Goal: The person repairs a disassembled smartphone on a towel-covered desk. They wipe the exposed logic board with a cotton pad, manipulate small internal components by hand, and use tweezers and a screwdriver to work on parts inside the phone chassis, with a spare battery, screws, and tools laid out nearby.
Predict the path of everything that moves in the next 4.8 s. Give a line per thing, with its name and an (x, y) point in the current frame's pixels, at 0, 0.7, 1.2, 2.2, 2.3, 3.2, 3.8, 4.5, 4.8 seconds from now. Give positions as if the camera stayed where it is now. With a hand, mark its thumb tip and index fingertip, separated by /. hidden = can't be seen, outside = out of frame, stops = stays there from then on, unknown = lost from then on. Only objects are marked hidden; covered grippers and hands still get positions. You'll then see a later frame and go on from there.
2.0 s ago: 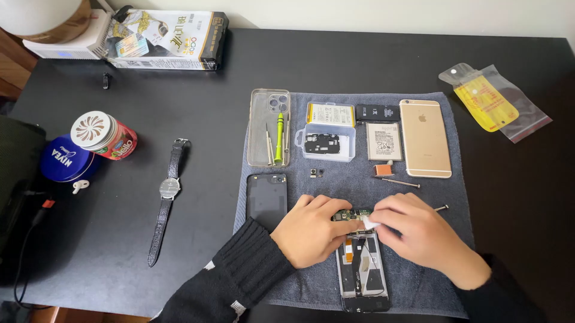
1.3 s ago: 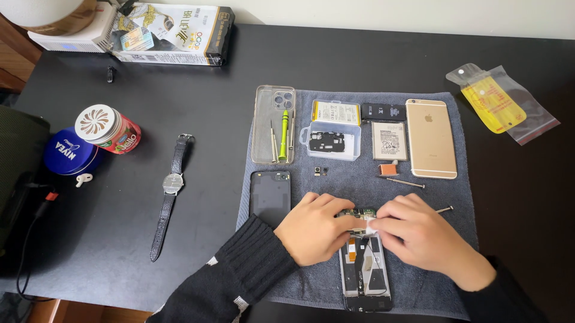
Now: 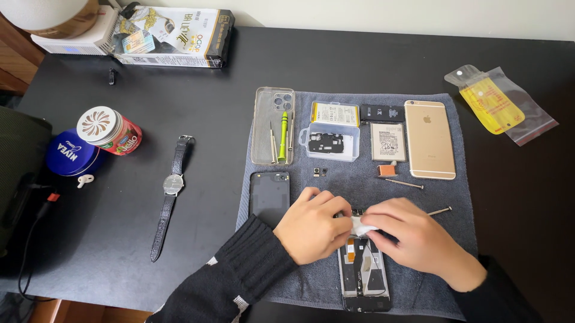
left hand: (350, 231)/(342, 230) (352, 237)/(345, 228) (350, 221)/(337, 224) (343, 220)/(336, 228) (341, 219)/(335, 228) (347, 222)/(336, 226) (345, 222)/(334, 228) (353, 225)/(343, 229) (347, 219)/(337, 226)
right hand: (370, 230)/(364, 226) (378, 229)/(377, 228) (373, 227)/(372, 231) (369, 223)/(367, 225) (368, 223)/(367, 225) (367, 225)/(366, 226) (366, 226)/(366, 229) (366, 225)/(367, 232) (368, 223)/(370, 227)

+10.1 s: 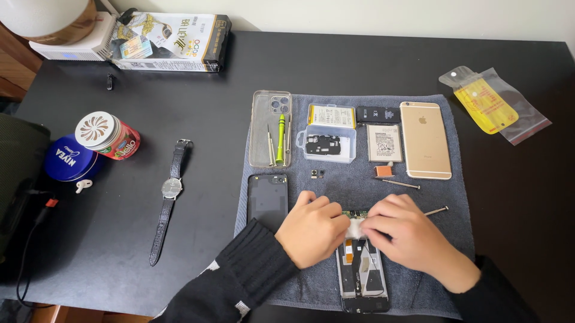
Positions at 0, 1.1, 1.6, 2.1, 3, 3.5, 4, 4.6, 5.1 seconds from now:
white cotton pad: (355, 228) (354, 227) (354, 230) (355, 228) (367, 214) (371, 216) stops
left hand: (347, 228)/(333, 231) (345, 225)/(333, 229) (347, 227)/(333, 232) (346, 229)/(333, 231) (359, 223)/(361, 220) (339, 216)/(343, 207) (340, 219)/(344, 209) (341, 220)/(341, 217) (353, 224)/(342, 218)
right hand: (365, 227)/(366, 234) (363, 227)/(366, 232) (364, 230)/(364, 234) (364, 229)/(369, 231) (371, 219)/(365, 211) (377, 222)/(373, 223) (376, 226)/(372, 230) (378, 226)/(371, 226) (381, 220)/(379, 222)

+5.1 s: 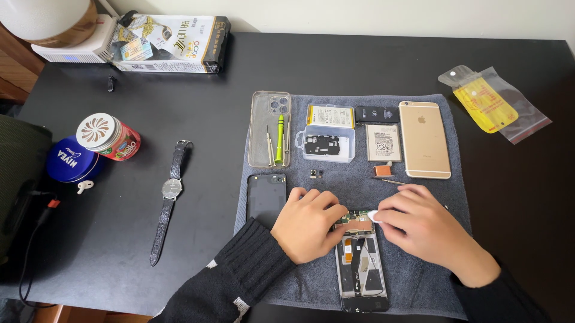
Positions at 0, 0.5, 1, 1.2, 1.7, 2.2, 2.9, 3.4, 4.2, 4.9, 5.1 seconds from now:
white cotton pad: (374, 216) (375, 217) (374, 218) (376, 215) (359, 221) (351, 219) (349, 219) stops
left hand: (352, 224)/(341, 218) (346, 228)/(339, 227) (347, 228)/(339, 226) (346, 230)/(339, 224) stops
right hand: (380, 219)/(378, 221) (379, 219)/(376, 223) (379, 220)/(377, 224) (382, 218)/(377, 221) (364, 225)/(361, 225) (361, 227)/(356, 229) (360, 224)/(354, 228) stops

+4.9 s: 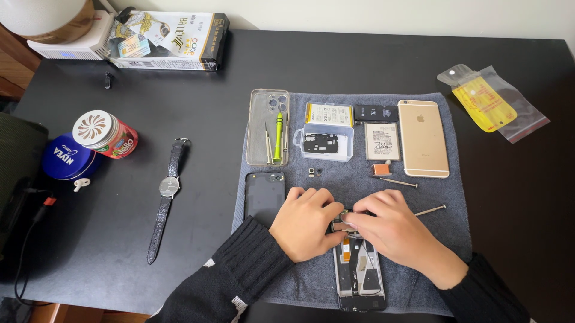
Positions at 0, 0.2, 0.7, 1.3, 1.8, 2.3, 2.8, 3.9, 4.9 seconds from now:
white cotton pad: (346, 218) (345, 218) (346, 218) (351, 216) (348, 219) (348, 218) (349, 219) (350, 218) (368, 215)
right hand: (356, 222)/(348, 223) (355, 224)/(349, 224) (355, 225)/(350, 226) (362, 217)/(351, 217) (358, 223)/(353, 227) (358, 224)/(352, 228) (358, 223)/(353, 227) (362, 223)/(356, 226) (375, 214)/(373, 221)

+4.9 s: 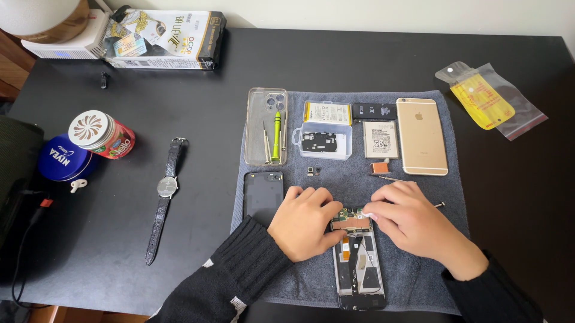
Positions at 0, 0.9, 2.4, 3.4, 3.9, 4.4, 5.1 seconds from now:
white cotton pad: (367, 214) (373, 217) (363, 208) (349, 213) (380, 189) (416, 188) (420, 184)
right hand: (374, 212)/(373, 219) (379, 214)/(375, 222) (371, 212)/(362, 213) (358, 215)/(355, 219) (387, 195)/(380, 195) (431, 186)/(423, 181) (423, 214)/(419, 213)

